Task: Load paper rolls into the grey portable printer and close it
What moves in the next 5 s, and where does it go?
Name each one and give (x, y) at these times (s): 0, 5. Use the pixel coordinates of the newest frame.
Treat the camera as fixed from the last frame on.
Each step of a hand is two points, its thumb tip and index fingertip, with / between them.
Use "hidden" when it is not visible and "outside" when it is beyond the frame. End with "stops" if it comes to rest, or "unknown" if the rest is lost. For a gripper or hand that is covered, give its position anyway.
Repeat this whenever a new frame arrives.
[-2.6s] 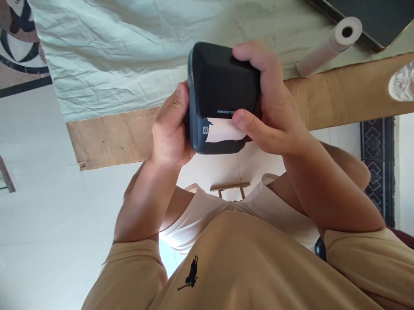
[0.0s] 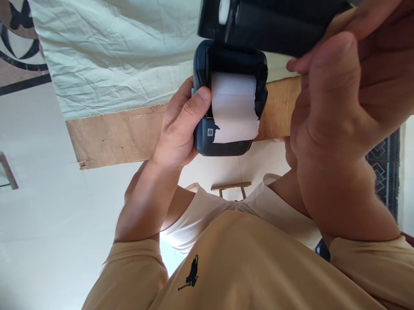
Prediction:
short paper roll with wide black core: (234, 96) (272, 68)
left hand: (197, 73)/(217, 87) (185, 70)/(214, 91)

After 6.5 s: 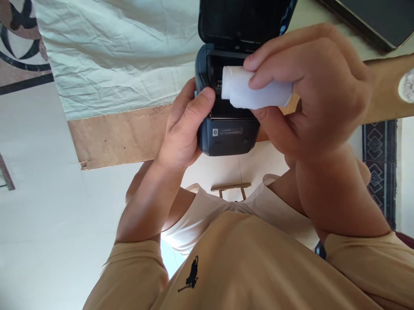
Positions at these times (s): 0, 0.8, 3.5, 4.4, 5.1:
grey portable printer: (230, 102) (230, 102) (234, 100) (235, 101) (238, 97)
left hand: (203, 76)/(219, 95) (204, 76)/(225, 89) (230, 114)/(228, 82) (229, 98)/(228, 84) (197, 71)/(242, 57)
right hand: (266, 97)/(248, 88) (256, 96)/(250, 98) (282, 88)/(257, 78) (237, 111)/(245, 57) (253, 108)/(251, 53)

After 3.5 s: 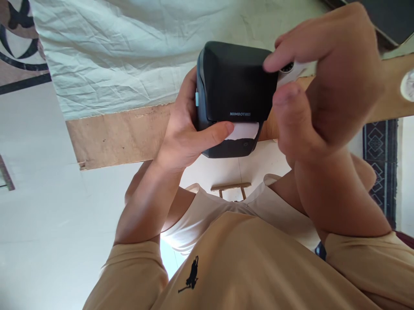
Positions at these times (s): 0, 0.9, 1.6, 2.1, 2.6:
left hand: (230, 114)/(228, 81) (229, 98)/(228, 83) (195, 70)/(242, 55) (175, 54)/(235, 67) (188, 73)/(227, 78)
right hand: (283, 87)/(257, 77) (237, 110)/(245, 56) (253, 107)/(251, 51) (249, 105)/(246, 49) (250, 103)/(243, 50)

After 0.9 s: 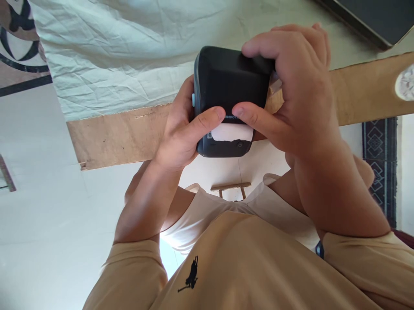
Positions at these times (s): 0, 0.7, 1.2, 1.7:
left hand: (224, 98)/(224, 84) (191, 72)/(237, 57) (172, 57)/(231, 68) (186, 74)/(223, 79)
right hand: (232, 111)/(240, 57) (248, 108)/(246, 53) (245, 105)/(241, 51) (245, 103)/(238, 52)

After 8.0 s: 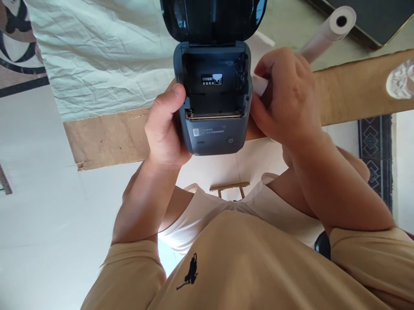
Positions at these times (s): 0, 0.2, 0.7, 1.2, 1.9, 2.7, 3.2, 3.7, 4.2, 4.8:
short paper roll with wide black core: (261, 84) (268, 73) (264, 83) (270, 84) (278, 73) (275, 74) (271, 76) (268, 84) stops
left hand: (174, 88)/(213, 73) (180, 94)/(212, 51) (183, 92)/(215, 86) (184, 93)/(207, 92) (187, 94)/(206, 91) (186, 94)/(204, 94) (186, 93)/(207, 92) (188, 96)/(206, 91) (188, 96)/(206, 93) (190, 97)/(209, 89)
right hand: (252, 94)/(254, 79) (266, 92)/(259, 63) (260, 93)/(253, 71) (259, 95)/(263, 82) (257, 90)/(269, 64) (266, 92)/(262, 59) (267, 99)/(259, 63) (261, 101)/(253, 77) stops

